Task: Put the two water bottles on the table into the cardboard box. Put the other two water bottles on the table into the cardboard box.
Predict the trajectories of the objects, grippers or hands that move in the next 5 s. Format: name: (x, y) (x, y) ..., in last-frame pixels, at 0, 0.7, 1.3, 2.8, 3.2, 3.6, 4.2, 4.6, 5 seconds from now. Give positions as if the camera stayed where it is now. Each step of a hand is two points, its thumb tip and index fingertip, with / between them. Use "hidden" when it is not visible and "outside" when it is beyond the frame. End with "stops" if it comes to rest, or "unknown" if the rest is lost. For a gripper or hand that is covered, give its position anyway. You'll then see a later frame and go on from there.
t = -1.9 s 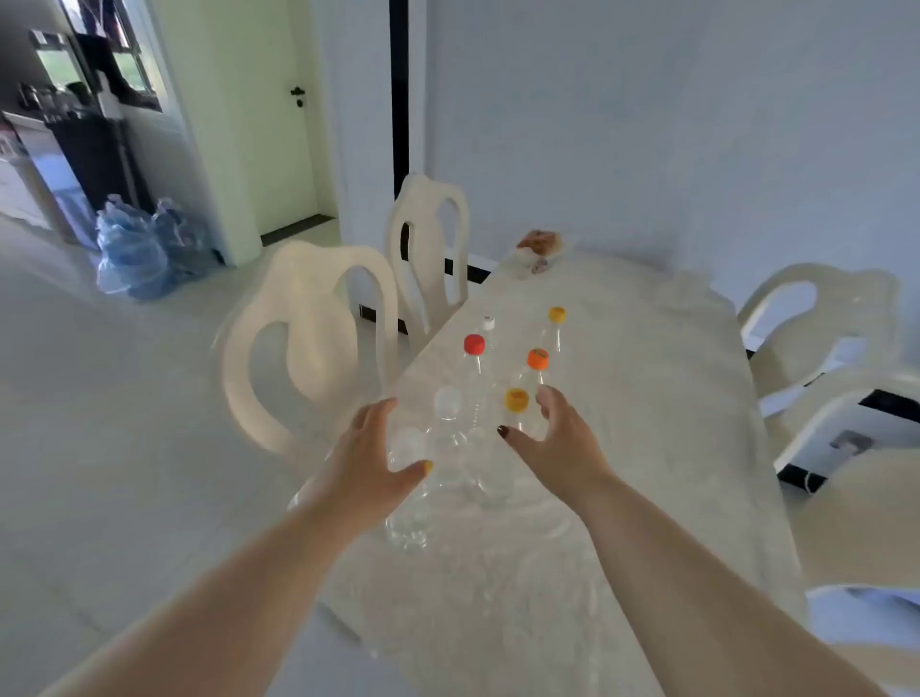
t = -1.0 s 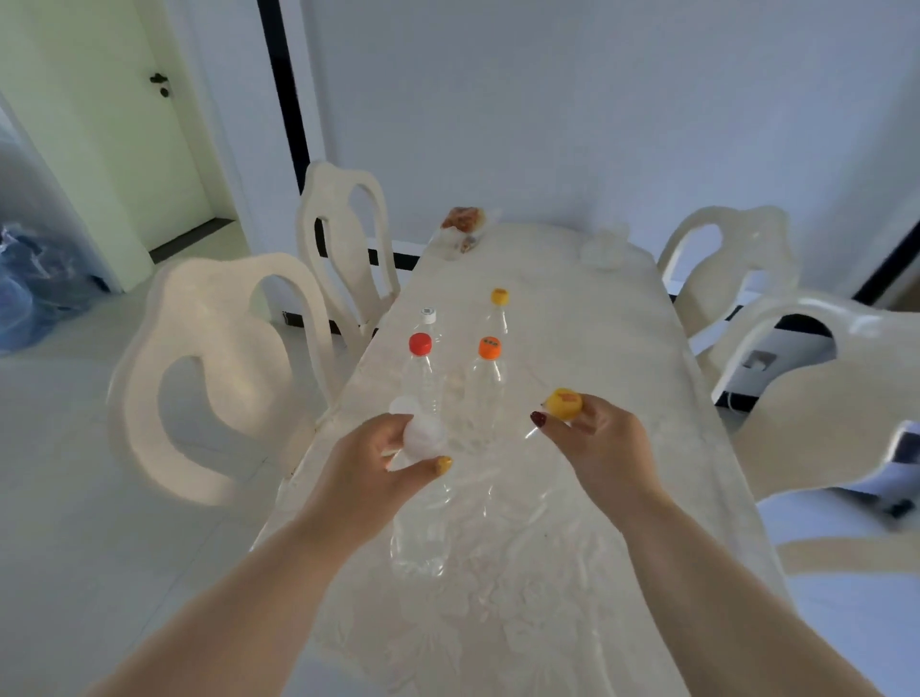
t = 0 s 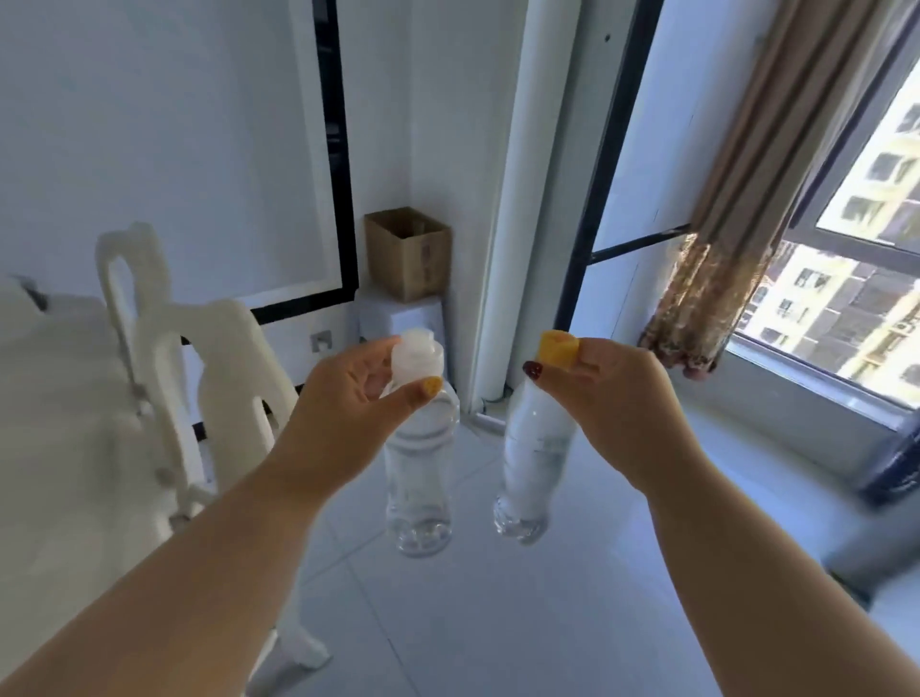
clear bottle with translucent cap: (420, 453) (463, 202) (426, 154) (386, 226) (385, 229) (385, 229) (385, 229) (385, 229) hidden
clear bottle with yellow cap: (536, 446) (506, 216) (452, 155) (402, 226) (406, 222) (406, 222) (406, 222) (406, 222) hidden
left hand: (434, 388)/(433, 348) (474, 181)/(469, 167) (429, 142)/(423, 134) (381, 225)/(380, 223) (382, 188)/(373, 180) (383, 143)/(372, 143) (382, 156)/(400, 152) (366, 204)/(394, 193) (376, 275)/(385, 247)
right hand: (531, 363)/(545, 378) (506, 181)/(522, 198) (446, 135)/(452, 144) (404, 220)/(402, 217) (404, 189)/(405, 183) (420, 152)/(420, 142) (484, 143)/(461, 149) (497, 184)/(470, 190) (534, 239)/(490, 229)

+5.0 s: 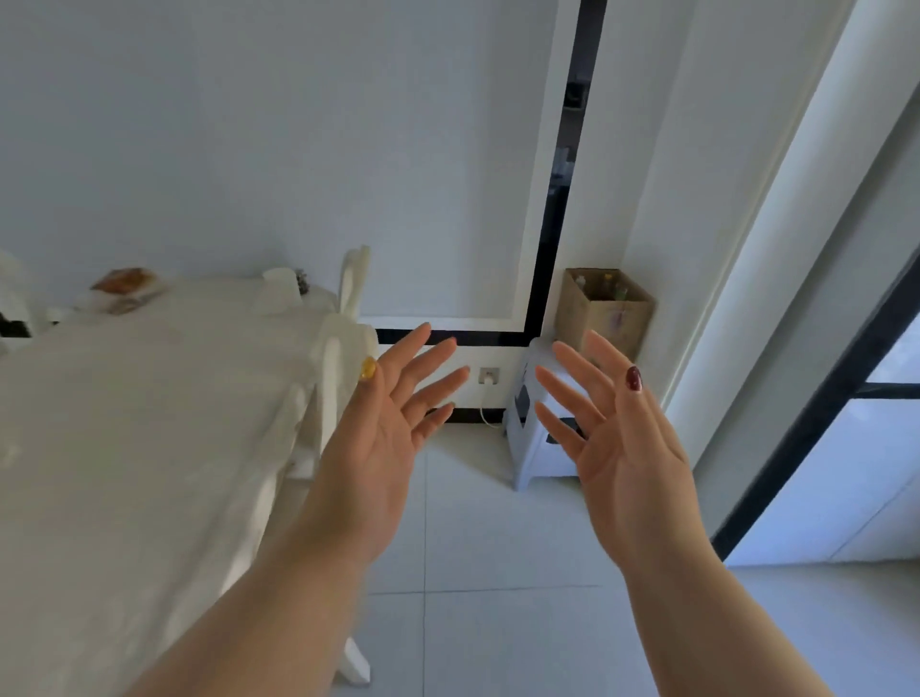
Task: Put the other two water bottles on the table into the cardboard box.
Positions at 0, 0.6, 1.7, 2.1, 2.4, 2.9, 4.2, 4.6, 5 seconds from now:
square clear bottle with wide white cap: hidden outside outside outside outside outside (562, 376) (624, 279) (624, 226)
clear bottle with orange cap: hidden outside outside outside outside outside (694, 409) (706, 291) (676, 231)

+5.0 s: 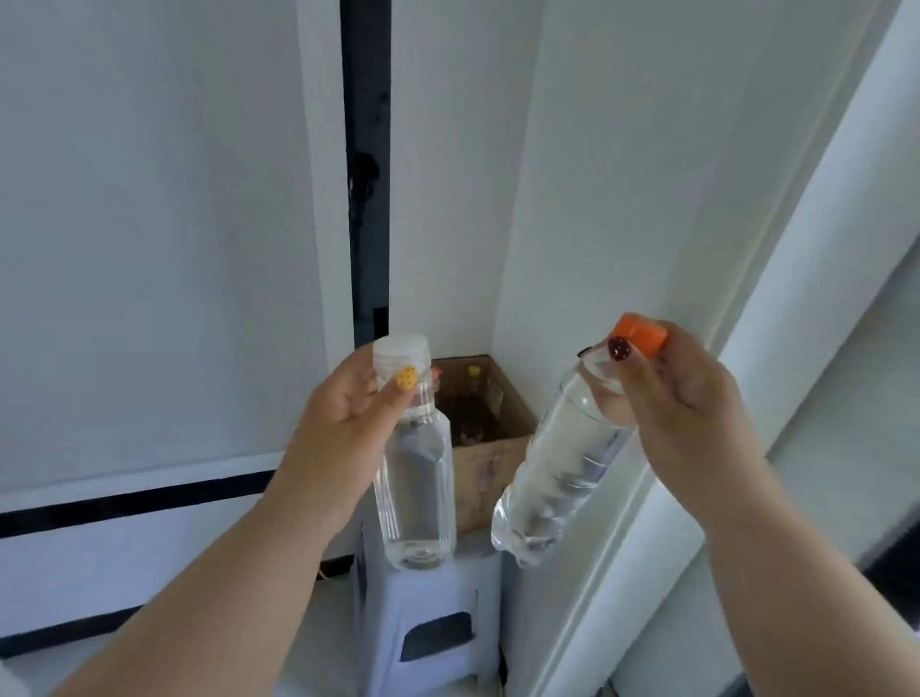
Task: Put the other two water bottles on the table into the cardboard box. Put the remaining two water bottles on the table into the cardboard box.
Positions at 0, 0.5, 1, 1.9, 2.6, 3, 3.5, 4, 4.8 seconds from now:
square clear bottle with wide white cap: (413, 463) (445, 341) (448, 402) (443, 418) (438, 426) (438, 426) (438, 426) (438, 426) hidden
clear bottle with orange cap: (568, 448) (498, 334) (478, 402) (478, 418) (477, 423) (477, 423) (477, 423) hidden hidden
left hand: (415, 373)/(426, 343) (458, 322)/(452, 304) (458, 394)/(450, 377) (431, 409)/(440, 404) (446, 372)/(438, 352) (347, 282)/(384, 282) (176, 327)/(268, 313) unknown
right hand: (616, 341)/(601, 342) (505, 298)/(509, 301) (478, 390)/(477, 385) (481, 406)/(479, 403) (474, 384)/(477, 365) (469, 273)/(462, 280) (426, 352)/(439, 324) unknown

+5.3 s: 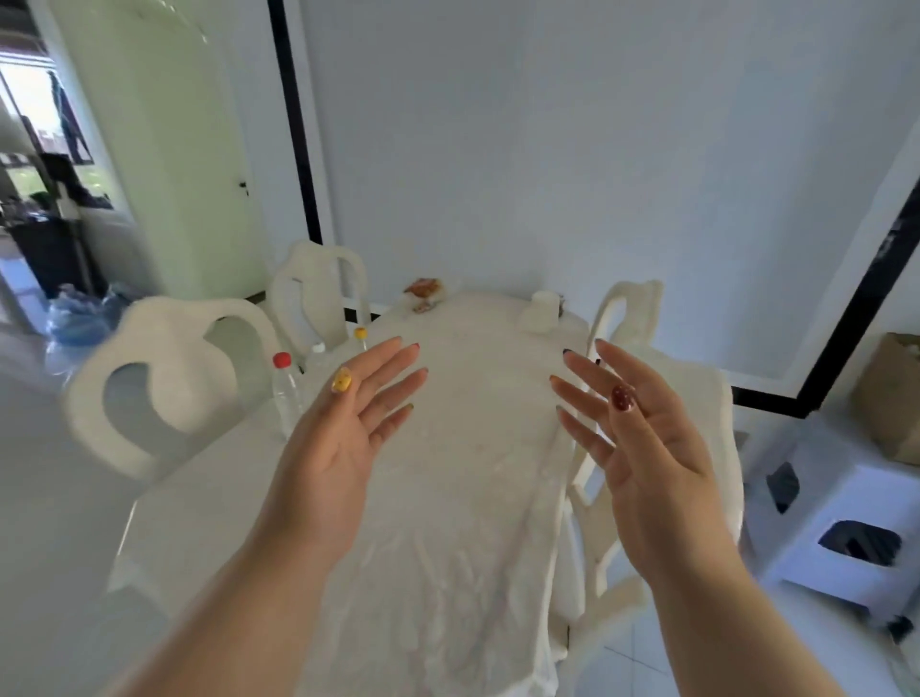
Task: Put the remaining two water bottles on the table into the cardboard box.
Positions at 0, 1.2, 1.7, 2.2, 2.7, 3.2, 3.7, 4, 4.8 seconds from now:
ribbed clear bottle with red cap: (290, 395) (277, 378) (280, 377) (324, 351) (522, 531) outside outside outside outside
clear bottle with yellow cap: (362, 349) (348, 358) (349, 364) (388, 374) (692, 658) outside outside outside outside
left hand: (364, 369)/(402, 344) (295, 377)/(288, 357) (298, 373)/(297, 362) (345, 331)/(360, 317) (575, 440)/(602, 440) outside outside outside outside
right hand: (610, 394)/(596, 351) (343, 344)/(369, 336) (359, 342)/(370, 342) (411, 333)/(419, 348) (804, 560)/(815, 576) outside outside outside outside

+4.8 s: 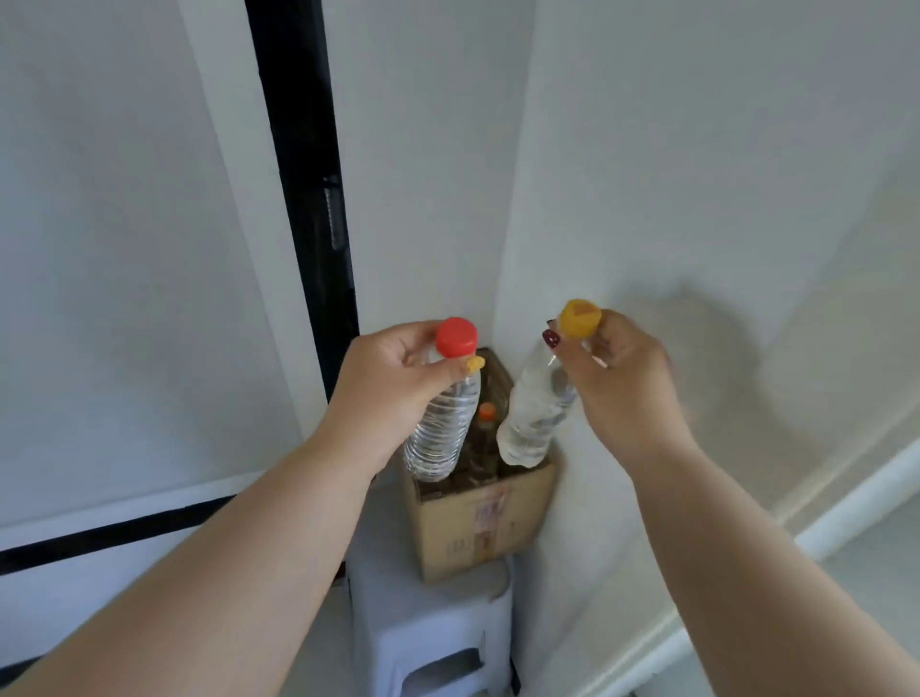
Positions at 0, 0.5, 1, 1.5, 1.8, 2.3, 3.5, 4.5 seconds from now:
ribbed clear bottle with red cap: (443, 407) (449, 451) (451, 485) (449, 500) stops
clear bottle with yellow cap: (543, 391) (498, 438) (504, 469) (500, 474) (474, 484) (475, 476) (488, 478) hidden
left hand: (477, 365)/(468, 333) (469, 418)/(469, 409) (447, 460)/(447, 459) (446, 473)/(451, 468) (448, 468)/(449, 453) (441, 484)/(448, 467) (450, 475)/(455, 458) (441, 475)/(441, 449)
right hand: (550, 331)/(551, 328) (490, 410)/(498, 411) (506, 456)/(506, 454) (506, 463)/(500, 456) (488, 472)/(482, 458) (475, 465)/(473, 456) (494, 468)/(485, 464) (509, 468)/(502, 466)

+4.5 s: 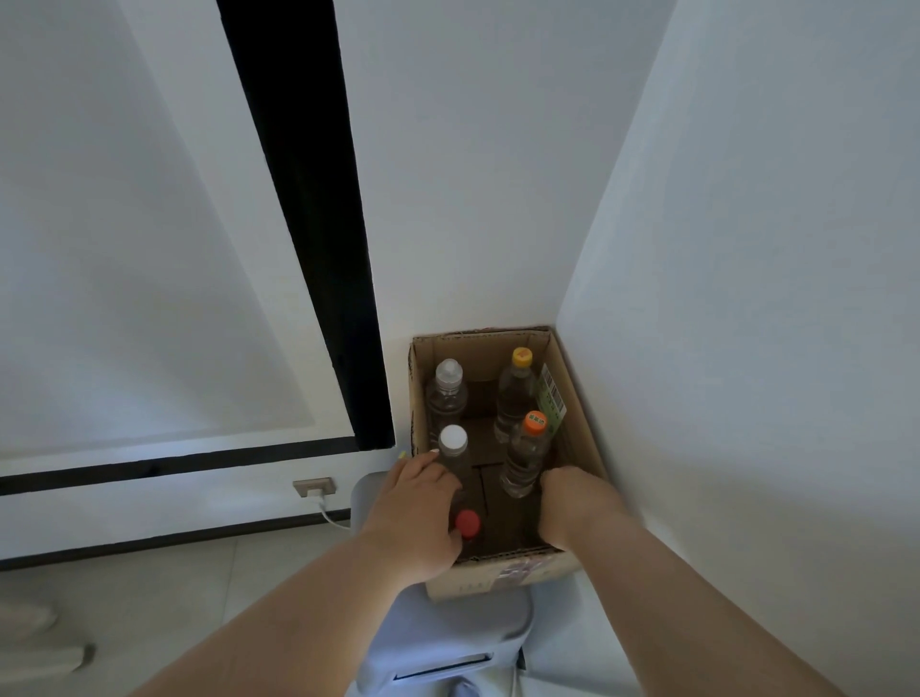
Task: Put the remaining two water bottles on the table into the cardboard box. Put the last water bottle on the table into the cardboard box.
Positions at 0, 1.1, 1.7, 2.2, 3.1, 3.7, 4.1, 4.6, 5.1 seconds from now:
ribbed clear bottle with red cap: (467, 535) (402, 694) hidden hidden hidden hidden hidden hidden hidden
left hand: (461, 521)/(466, 476) (208, 475)/(307, 370) unknown
right hand: (555, 515)/(545, 504) (544, 551)/(581, 455) unknown

